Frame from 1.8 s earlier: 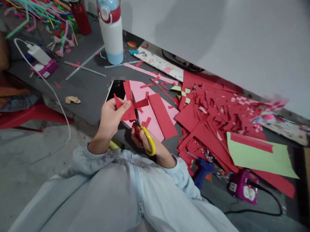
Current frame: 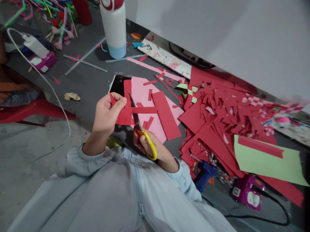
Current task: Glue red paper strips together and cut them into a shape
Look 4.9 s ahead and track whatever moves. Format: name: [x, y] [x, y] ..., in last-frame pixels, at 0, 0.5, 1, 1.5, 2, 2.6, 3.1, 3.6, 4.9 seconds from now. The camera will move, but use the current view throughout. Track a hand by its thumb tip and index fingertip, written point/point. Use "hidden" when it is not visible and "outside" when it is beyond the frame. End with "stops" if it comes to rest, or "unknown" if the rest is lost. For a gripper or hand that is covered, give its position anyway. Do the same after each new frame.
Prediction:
left hand: [128, 100]/[123, 104] [131, 101]/[124, 106] [130, 101]/[124, 106] [125, 104]/[123, 107] [127, 104]/[124, 107] [127, 103]/[123, 109] [130, 104]/[125, 108] [129, 106]/[124, 108] [128, 107]/[122, 110]
right hand: [139, 136]/[138, 141] [145, 139]/[135, 143] [143, 141]/[136, 147] [144, 141]/[135, 146] [143, 140]/[133, 146] [143, 141]/[136, 146] [144, 138]/[135, 145] [143, 140]/[135, 146] [138, 140]/[136, 146]

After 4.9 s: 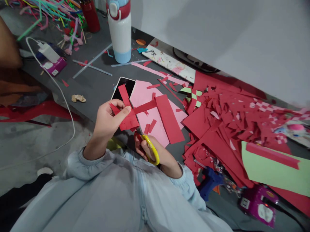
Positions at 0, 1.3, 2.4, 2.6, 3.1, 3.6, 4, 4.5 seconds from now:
red paper shape of glued strips: [129, 117] [129, 116] [133, 118] [133, 118] [133, 120] [137, 122] [133, 118] [131, 115]
left hand: [131, 109]/[125, 112] [128, 103]/[124, 114] [133, 106]/[129, 116] [134, 105]/[128, 116] [134, 107]/[128, 118] [138, 109]/[132, 120] [133, 105]/[128, 117] [128, 104]/[125, 115]

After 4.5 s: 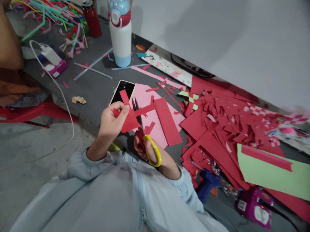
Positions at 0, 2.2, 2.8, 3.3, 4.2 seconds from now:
scissors with yellow and red handles: [143, 131] [140, 135] [145, 137] stops
red paper shape of glued strips: [131, 117] [128, 122] [135, 126] stops
left hand: [128, 106]/[125, 116] [123, 105]/[121, 116] [131, 110]/[129, 121] [131, 110]/[128, 121] [138, 115]/[130, 117]

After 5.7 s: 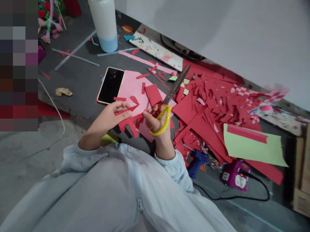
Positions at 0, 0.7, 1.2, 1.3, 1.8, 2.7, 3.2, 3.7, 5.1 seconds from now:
scissors with yellow and red handles: [166, 104] [170, 103] [143, 113] [137, 116] [135, 117] [140, 113] stops
red paper shape of glued strips: [130, 119] [131, 113] [109, 88] [107, 87] [115, 88] [125, 94] [127, 97] stops
left hand: [133, 115]/[131, 110] [139, 115]/[135, 112] [119, 87]/[112, 93] [116, 83]/[109, 90] [125, 84]/[117, 91] [131, 87]/[127, 95] [134, 93]/[129, 97] [134, 92]/[129, 98] [135, 93]/[130, 100]
right hand: [142, 111]/[154, 111] [147, 108]/[157, 109] [138, 118]/[137, 122] [135, 124]/[132, 126] [133, 127]/[129, 128] [136, 118]/[130, 123] [137, 117]/[131, 123] [137, 117]/[130, 124] [135, 117]/[131, 131]

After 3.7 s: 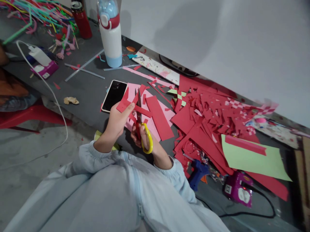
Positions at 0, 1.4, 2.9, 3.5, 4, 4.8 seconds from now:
scissors with yellow and red handles: [141, 122] [141, 122] [170, 112] [163, 112] [159, 114] [172, 114]
red paper shape of glued strips: [131, 107] [131, 108] [142, 120] [136, 122] [131, 114] [137, 128]
left hand: [137, 102]/[132, 108] [138, 104]/[133, 109] [131, 118]/[144, 112] [138, 117]/[135, 119] [130, 113]/[128, 113] [137, 129]/[136, 120]
right hand: [139, 125]/[133, 132] [137, 125]/[133, 138] [147, 119]/[153, 127] [141, 122]/[149, 131] [148, 118]/[148, 125] [150, 119]/[159, 120]

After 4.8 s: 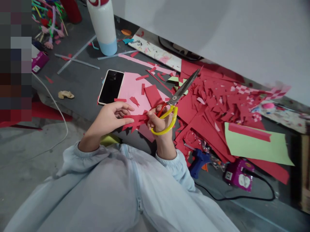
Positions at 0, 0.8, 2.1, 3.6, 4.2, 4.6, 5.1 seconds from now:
scissors with yellow and red handles: [171, 104] [170, 102] [165, 104] [167, 103] [168, 103] [169, 102] [163, 104]
red paper shape of glued strips: [135, 121] [134, 120] [133, 121] [134, 122] [132, 122] [133, 119] [127, 112]
left hand: [134, 122]/[134, 112] [133, 117]/[129, 112] [137, 118]/[135, 120] [140, 122]/[135, 121] [137, 118]/[133, 120] [134, 120]/[132, 111] [130, 112]/[127, 106]
right hand: [148, 110]/[158, 111] [146, 111]/[157, 111] [141, 112]/[152, 112] [142, 112]/[153, 112] [143, 112]/[154, 111] [144, 111]/[155, 111] [141, 114]/[152, 113]

